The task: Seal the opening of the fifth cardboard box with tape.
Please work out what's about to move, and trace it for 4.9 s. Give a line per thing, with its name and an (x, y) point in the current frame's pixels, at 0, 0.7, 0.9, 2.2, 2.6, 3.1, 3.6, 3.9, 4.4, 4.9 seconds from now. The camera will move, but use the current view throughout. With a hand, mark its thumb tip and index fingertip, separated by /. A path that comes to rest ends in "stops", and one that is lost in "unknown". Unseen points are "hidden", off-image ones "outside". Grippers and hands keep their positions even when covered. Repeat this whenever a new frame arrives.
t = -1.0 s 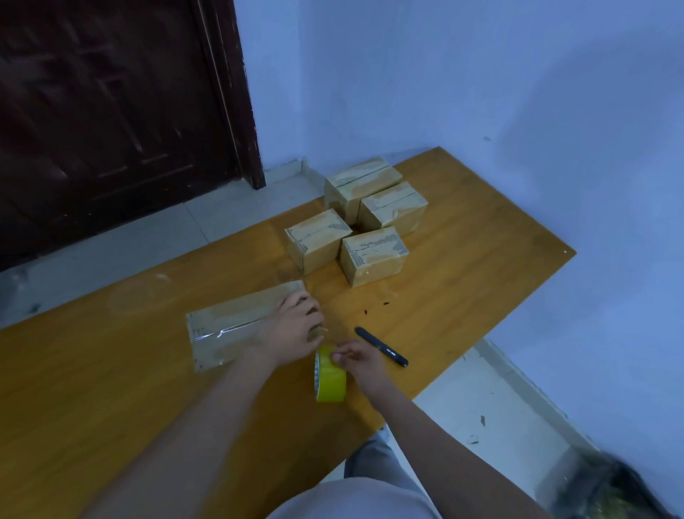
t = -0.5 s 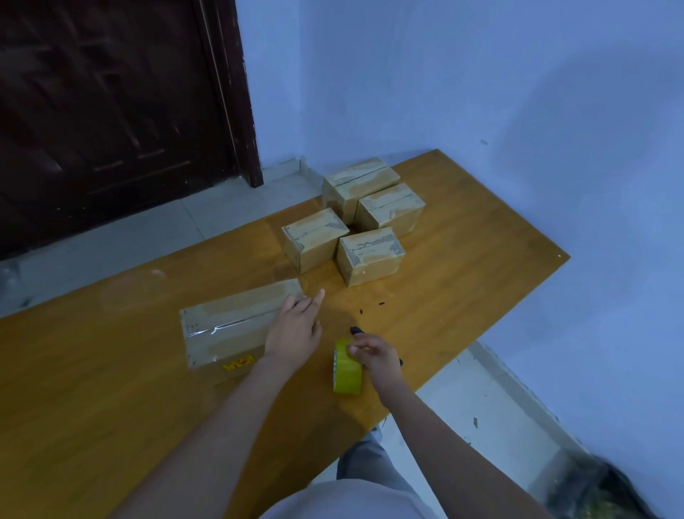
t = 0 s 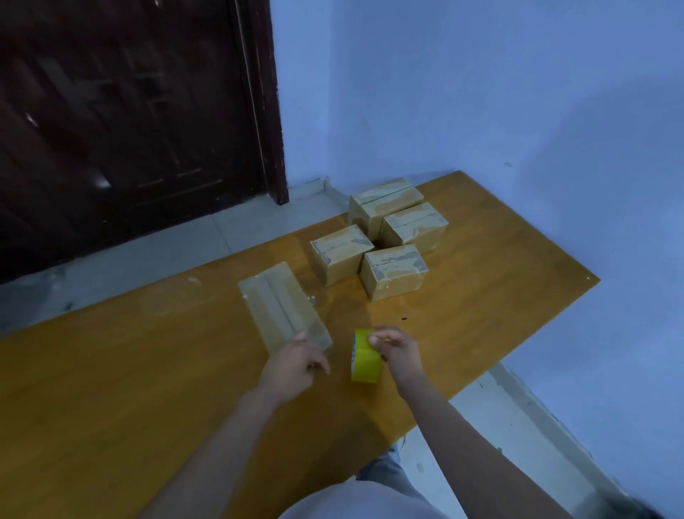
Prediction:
long cardboard box: (284, 312) (288, 334) (282, 336) (281, 336) stops
yellow tape roll: (366, 356) (372, 316) (367, 314) (350, 293) (365, 373) (364, 344) (358, 348) (351, 356) (345, 361) (345, 381)
left hand: (309, 366)/(326, 371) (298, 356)/(300, 308) (312, 333)/(308, 298) (322, 265)/(330, 272) (314, 251)/(313, 260) (306, 262)/(306, 269) (306, 263)/(306, 269) (304, 278)/(298, 284) (296, 271)/(298, 263) (348, 353)/(324, 325)
right hand: (368, 340)/(368, 339) (376, 297)/(376, 296) (369, 291)/(369, 289) (354, 292)/(341, 302) (357, 339)/(381, 362) (357, 324)/(376, 345) (356, 334)/(361, 355) (346, 340)/(352, 360) (340, 334)/(341, 352) (346, 365)/(347, 383)

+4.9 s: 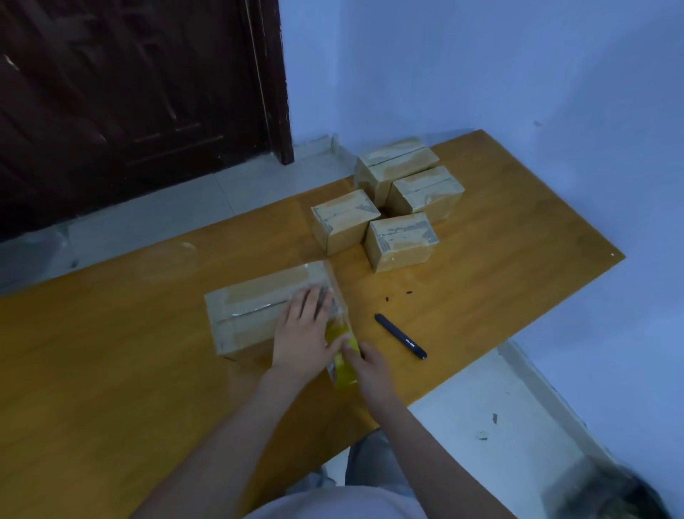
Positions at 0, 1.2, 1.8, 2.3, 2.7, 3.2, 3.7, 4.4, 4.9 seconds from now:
long cardboard box: (273, 310) (275, 303) (276, 304) (273, 303) (261, 296) (260, 298) (261, 296) (264, 299) (269, 298)
yellow tape roll: (342, 358) (347, 367) (350, 367) (346, 371) (369, 349) (367, 354) (365, 354) (359, 354) (400, 318)
black utility knife: (401, 336) (366, 329) (388, 348) stops
left hand: (346, 330)/(322, 298) (353, 337)/(326, 275) (348, 336)/(323, 282) (333, 307)/(324, 284) (335, 281)/(314, 269) (329, 263)/(326, 267) (347, 258)/(342, 260) (329, 306)/(335, 290) (209, 284)/(173, 284)
right hand: (343, 342)/(344, 360) (377, 337)/(373, 330) (340, 334)/(337, 333) (342, 357)/(344, 355) (367, 335)/(370, 334) (362, 341)/(365, 337) (360, 336)/(364, 333) (357, 335)/(361, 335) (404, 298)/(396, 299)

